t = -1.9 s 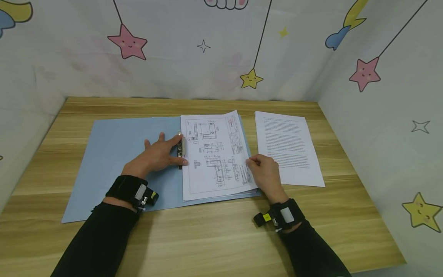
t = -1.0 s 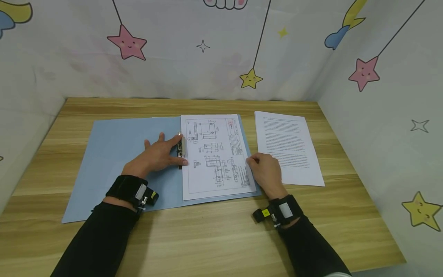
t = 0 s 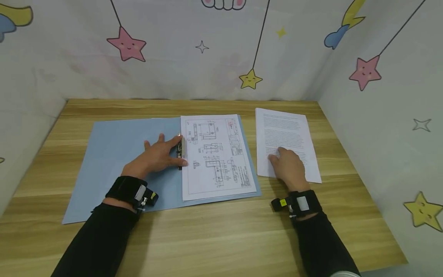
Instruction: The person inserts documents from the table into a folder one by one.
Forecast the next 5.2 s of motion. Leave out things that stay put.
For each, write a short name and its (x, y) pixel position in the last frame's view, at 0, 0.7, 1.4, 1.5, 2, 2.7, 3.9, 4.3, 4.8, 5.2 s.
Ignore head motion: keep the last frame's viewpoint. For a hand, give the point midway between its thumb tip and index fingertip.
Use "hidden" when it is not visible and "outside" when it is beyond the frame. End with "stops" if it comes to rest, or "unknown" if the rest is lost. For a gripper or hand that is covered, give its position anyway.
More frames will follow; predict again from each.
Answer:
printed text sheet: (286, 145) (286, 144) (293, 143) (294, 142) (291, 127) (237, 140) (220, 153) (217, 155) stops
right hand: (272, 153) (307, 163) (314, 161) (315, 158) (308, 150) (264, 156) (248, 163) (246, 164) stops

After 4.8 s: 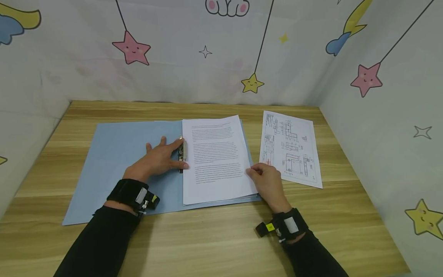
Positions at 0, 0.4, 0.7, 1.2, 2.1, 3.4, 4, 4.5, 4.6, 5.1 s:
technical drawing sheet: (289, 148) (289, 148) (289, 148) (289, 148) (289, 148) (287, 148) (286, 148) (301, 135) (301, 131) (247, 140)
right hand: (244, 170) (245, 168) (247, 166) (244, 169) (271, 162) (293, 163) (307, 167) (312, 156) (311, 154) (268, 164)

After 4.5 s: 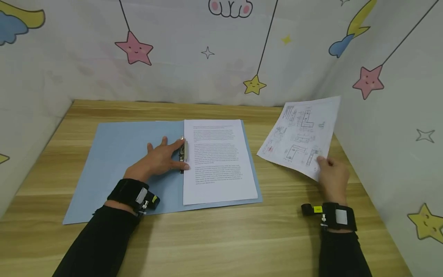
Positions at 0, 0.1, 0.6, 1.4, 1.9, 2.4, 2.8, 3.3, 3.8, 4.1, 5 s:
technical drawing sheet: (302, 136) (302, 133) (248, 141) (226, 155) (216, 160) stops
right hand: (313, 157) (312, 156) (269, 165) (250, 170) (243, 172) (244, 172) (231, 164) (225, 167) stops

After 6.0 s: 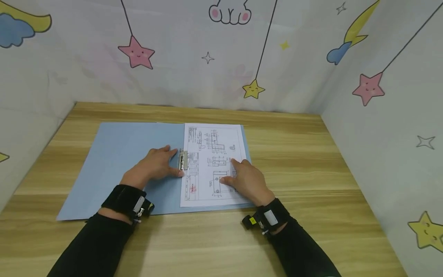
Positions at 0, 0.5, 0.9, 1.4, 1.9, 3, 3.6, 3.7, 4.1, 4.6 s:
light blue folder with metal clip: (166, 167) (166, 168) (171, 166) (184, 166) (182, 162) (200, 161) (206, 168) (204, 169) (201, 166) hidden
technical drawing sheet: (215, 164) (214, 165) (219, 164) (232, 165) (231, 166) (231, 166) hidden hidden hidden hidden
left hand: (177, 160) (177, 160) (154, 166) (103, 173) (95, 160) (174, 162) (186, 180) (185, 183) (184, 178) unknown
right hand: (224, 169) (224, 169) (227, 169) (252, 172) (259, 178) (235, 176) (235, 173) (233, 175) (229, 178) unknown

